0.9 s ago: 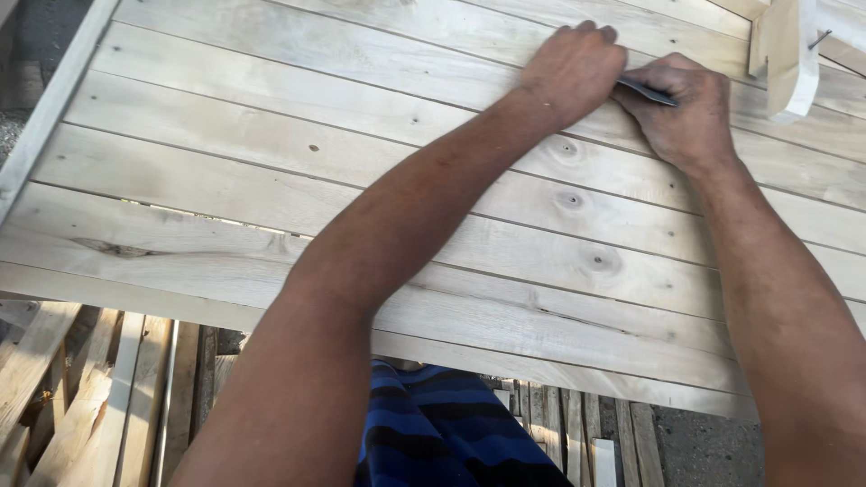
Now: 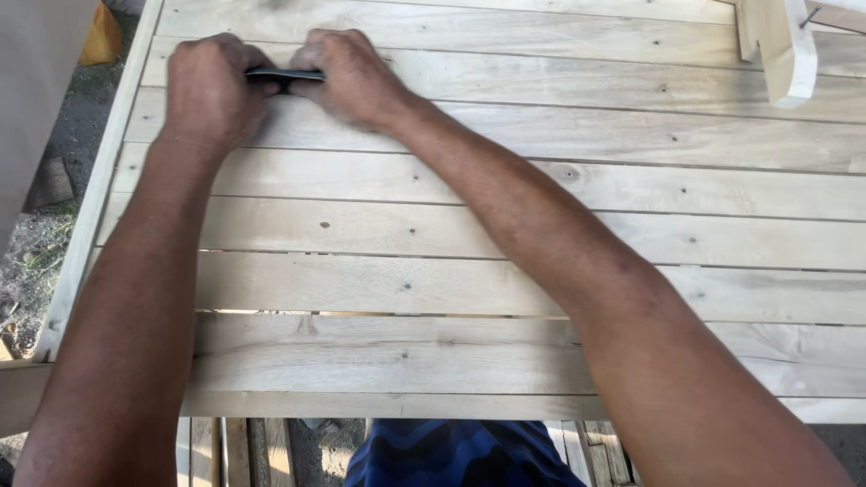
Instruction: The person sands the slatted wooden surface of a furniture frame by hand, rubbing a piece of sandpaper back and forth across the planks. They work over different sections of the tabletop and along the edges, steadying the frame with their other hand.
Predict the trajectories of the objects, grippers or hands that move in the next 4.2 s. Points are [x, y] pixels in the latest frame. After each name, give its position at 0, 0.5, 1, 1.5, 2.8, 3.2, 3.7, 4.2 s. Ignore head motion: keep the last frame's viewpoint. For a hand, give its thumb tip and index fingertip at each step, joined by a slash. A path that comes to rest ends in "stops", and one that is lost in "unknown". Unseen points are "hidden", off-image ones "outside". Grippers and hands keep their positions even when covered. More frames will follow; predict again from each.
folded dark sandpaper: [283, 76] [678, 104] [327, 80] [251, 115] [256, 103] [273, 114] [236, 124] [326, 122]
left hand: [290, 74]/[287, 55] [633, 88]/[623, 83] [291, 79]/[303, 68] [235, 122]/[233, 103] [240, 117]/[228, 101] [248, 124]/[242, 110] [199, 128]/[206, 117] [282, 119]/[289, 118]
right hand: [290, 89]/[290, 78] [637, 113]/[638, 101] [325, 94]/[322, 79] [258, 135]/[261, 120] [258, 123]/[261, 108] [264, 134]/[270, 120] [246, 144]/[251, 132] [305, 137]/[312, 127]

